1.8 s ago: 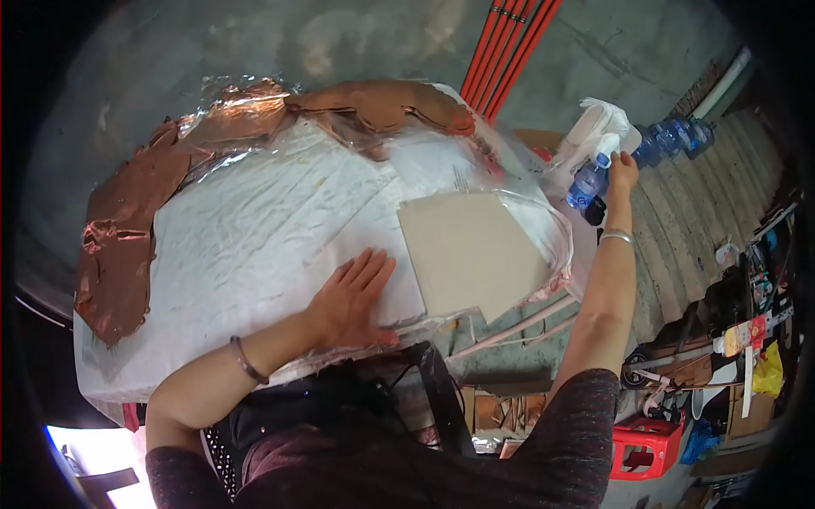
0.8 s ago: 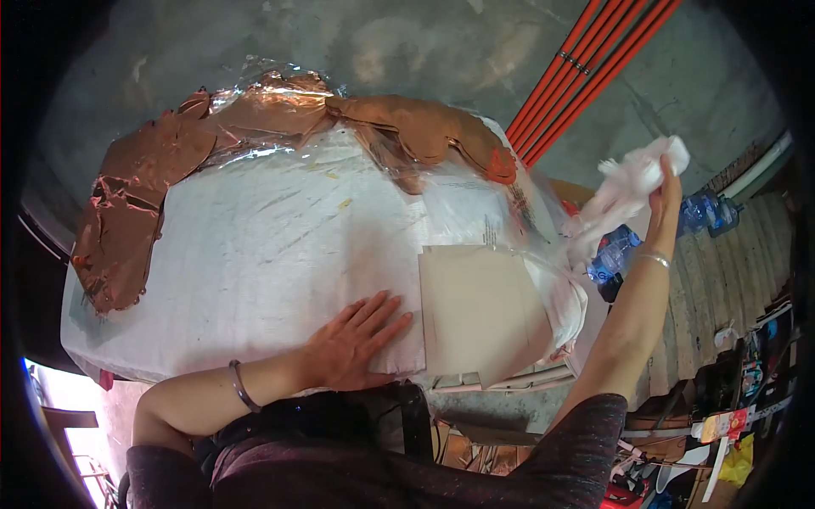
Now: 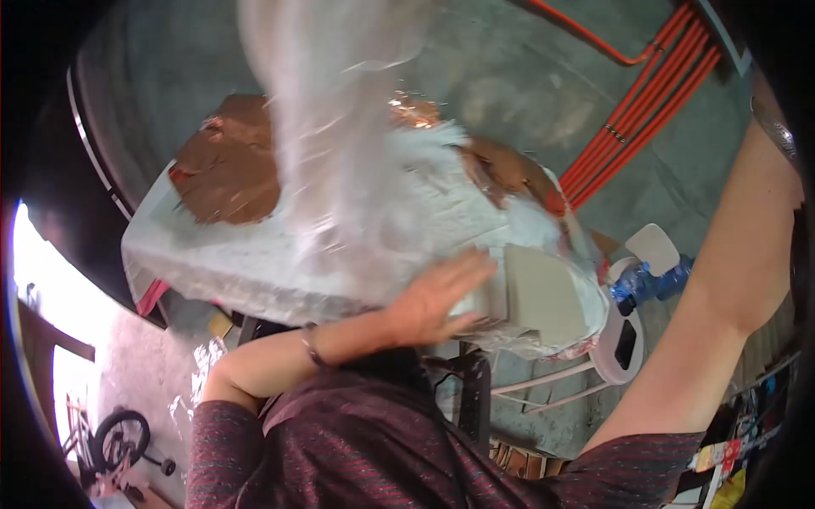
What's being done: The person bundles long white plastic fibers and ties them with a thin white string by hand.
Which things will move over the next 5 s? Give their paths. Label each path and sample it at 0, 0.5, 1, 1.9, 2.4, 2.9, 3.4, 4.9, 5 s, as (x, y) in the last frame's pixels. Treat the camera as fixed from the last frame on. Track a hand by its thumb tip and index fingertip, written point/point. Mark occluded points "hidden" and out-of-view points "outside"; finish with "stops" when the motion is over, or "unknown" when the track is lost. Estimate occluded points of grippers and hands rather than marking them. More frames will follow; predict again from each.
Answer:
bundle of long white fibers: (334, 140) (249, 338) (309, 377) (292, 348) (297, 382) (284, 405) (268, 384) (395, 370) (394, 363)
left hand: (471, 317)/(487, 265) (237, 416)/(243, 395) (309, 390)/(295, 350) (296, 353)/(298, 354) (285, 360)/(271, 346) (287, 373)/(291, 339) (217, 298)/(220, 272) (323, 377)/(330, 337) (306, 355)/(312, 328)

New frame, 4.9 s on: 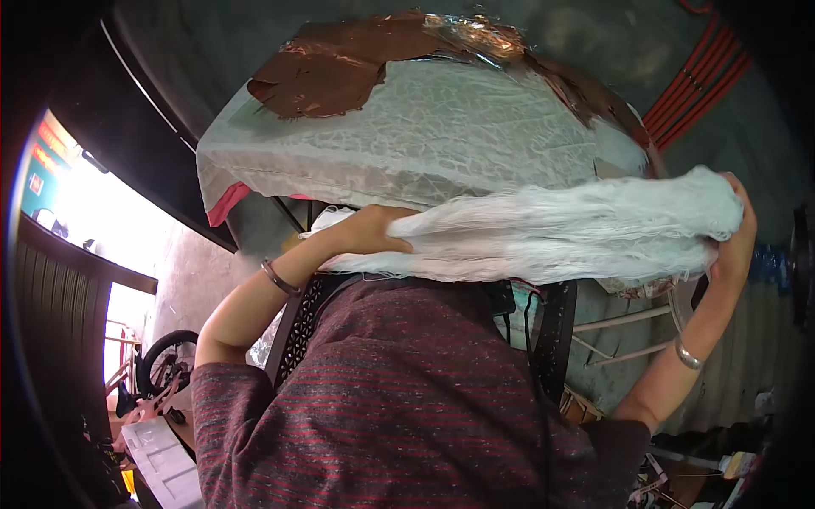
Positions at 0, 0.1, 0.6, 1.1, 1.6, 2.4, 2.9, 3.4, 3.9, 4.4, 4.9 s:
bundle of long white fibers: (497, 237) (492, 239) (444, 269) (514, 266) (530, 198) (432, 266) (475, 274) (453, 272) (500, 267) (477, 234) (475, 261)
left hand: (409, 258)/(421, 219) (393, 237)/(401, 210) (397, 266)/(403, 252) (501, 279)/(515, 202) (398, 183)/(412, 158) (246, 186)/(249, 177) (322, 243)/(340, 226) (300, 267)/(306, 240) (360, 237)/(376, 215) (243, 152)/(257, 133) (359, 251)/(365, 208)
right hand: (722, 191)/(716, 172) (708, 223)/(703, 209) (577, 316)/(573, 315) (692, 260)/(692, 250) (739, 264)/(743, 247) (632, 314)/(626, 316) (673, 287)/(667, 284) (618, 323)/(619, 332) (675, 302)/(669, 300) (634, 296)/(631, 300) (594, 302)/(599, 293)

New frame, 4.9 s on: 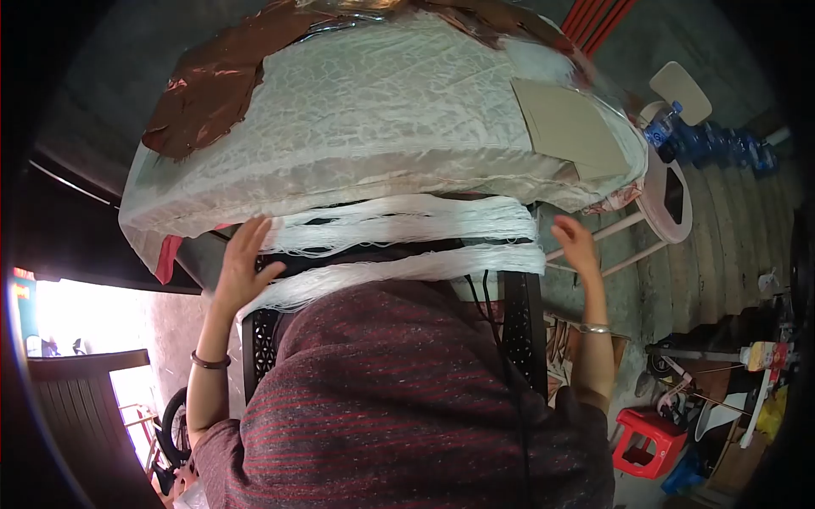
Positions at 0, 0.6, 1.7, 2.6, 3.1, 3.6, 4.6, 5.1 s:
bundle of long white fibers: (401, 232) (398, 231) (371, 239) (403, 246) (430, 249) (442, 254) (459, 240) (370, 248)
thin white string: hidden hidden hidden (578, 224) (639, 291) (592, 277) (551, 270) (529, 258)
left hand: (279, 265)/(269, 221) (279, 252)/(279, 223) (267, 257)/(274, 235) (263, 257)/(272, 238) (260, 255)/(269, 235) (275, 293)/(271, 252) (203, 270)/(214, 247) (225, 285)/(221, 258)
right hand: (553, 231)/(557, 220) (498, 278)/(498, 251) (465, 188)/(465, 188) (625, 222)/(623, 220) (731, 345)/(729, 343) (642, 310)/(639, 310) (580, 264)/(571, 266) (548, 251)/(538, 260)

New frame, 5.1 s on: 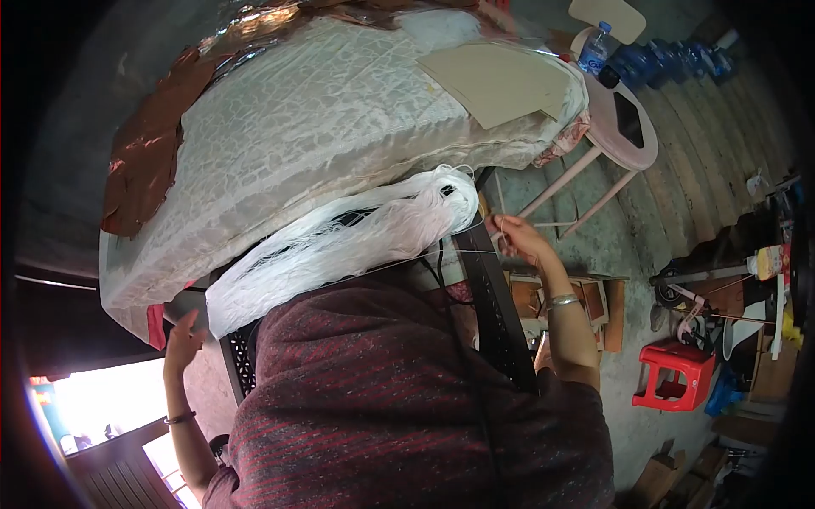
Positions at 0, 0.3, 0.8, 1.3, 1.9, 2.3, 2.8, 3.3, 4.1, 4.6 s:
thin white string: (481, 229) (501, 250) (541, 184) (536, 142) (263, 20) (100, 188) (128, 256) (195, 272) (291, 239) (318, 237)
left hand: (205, 336)/(195, 313) (215, 298)/(206, 267) (468, 226)/(467, 235) (422, 128)/(417, 140) (261, 68)/(301, 84) (94, 291)/(132, 300) (129, 331)/(153, 333) (126, 342)/(110, 321) (284, 253)/(296, 253) (313, 250)/(320, 251)
right hand: (499, 216)/(492, 229) (542, 219)/(531, 231) (645, 140)/(615, 126) (623, 172)/(622, 152) outside/(253, 45) (167, 21)/(151, 34) (134, 97)/(128, 100) (199, 239)/(195, 243) (293, 244)/(285, 244) (315, 240)/(307, 239)

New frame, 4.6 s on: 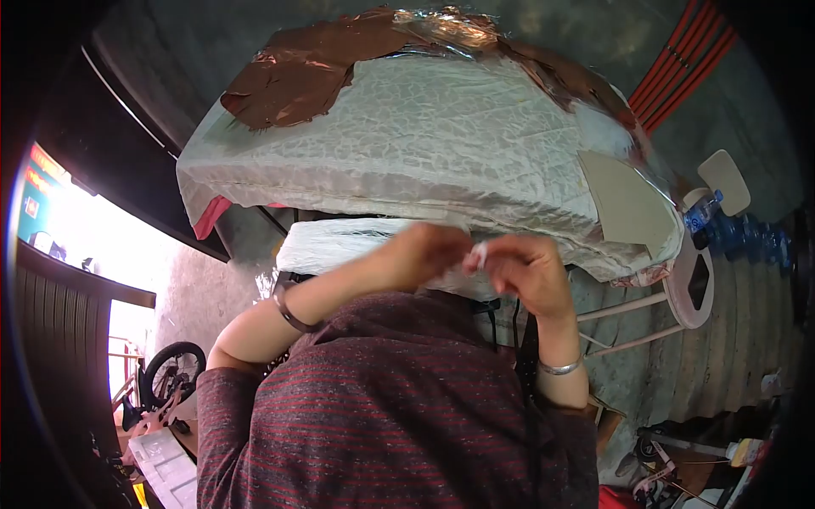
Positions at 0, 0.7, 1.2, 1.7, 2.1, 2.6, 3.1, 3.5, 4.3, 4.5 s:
thin white string: (480, 253) (496, 237) (491, 234) (492, 215) (493, 237) (496, 225) (508, 213) (530, 169) (557, 133) (557, 133)
left hand: (468, 260)/(470, 263) (483, 243)/(487, 243) (484, 207)/(489, 209) (482, 235)/(482, 235) (495, 236)/(506, 226) (499, 225)/(497, 219) (518, 214)/(514, 220) (537, 160)/(533, 168) (531, 204)/(531, 199) (480, 257)/(476, 251)
right hand: (481, 254)/(472, 249) (499, 239)/(488, 235) (505, 238)/(492, 233) (499, 237)/(494, 214) (499, 245)/(494, 240) (509, 229)/(505, 222) (523, 219)/(525, 209) (546, 225)/(542, 226) (502, 269)/(498, 263) (503, 284)/(499, 279)

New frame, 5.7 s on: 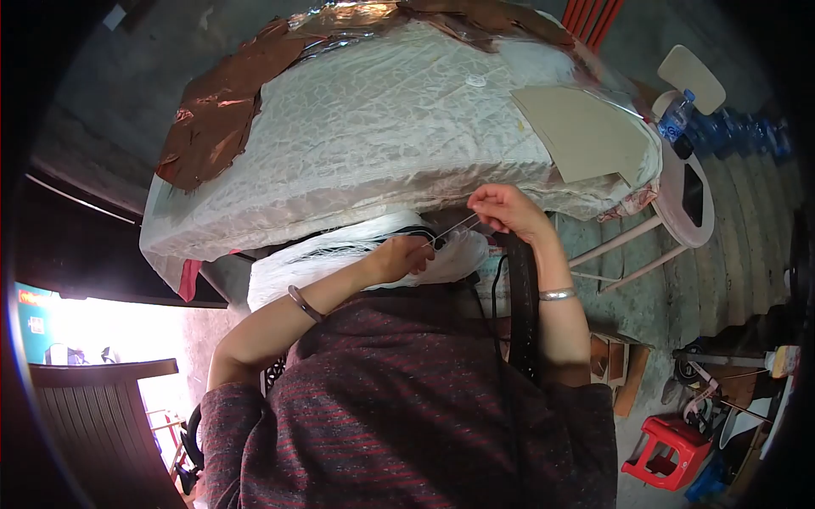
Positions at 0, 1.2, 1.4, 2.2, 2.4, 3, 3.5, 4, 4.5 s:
thin white string: (453, 229) (601, 246) (621, 250) (397, 48) (379, 98) (277, 260) (325, 235) (309, 258) (326, 272)
left hand: (430, 249)/(428, 261) (511, 209)/(508, 213) (564, 186)/(561, 187) (387, 77)/(420, 83) (331, 145)/(361, 159) (237, 285)/(236, 242) (285, 257)/(311, 269) (296, 257)/(303, 253) (287, 255)/(290, 249)
right hand: (476, 210)/(472, 213) (727, 327)/(728, 332) (731, 309)/(731, 314) (413, 53)/(402, 58) (431, 55)/(419, 60) (288, 240)/(280, 238) (360, 215)/(352, 211) (306, 269)/(294, 254) (365, 285)/(366, 292)

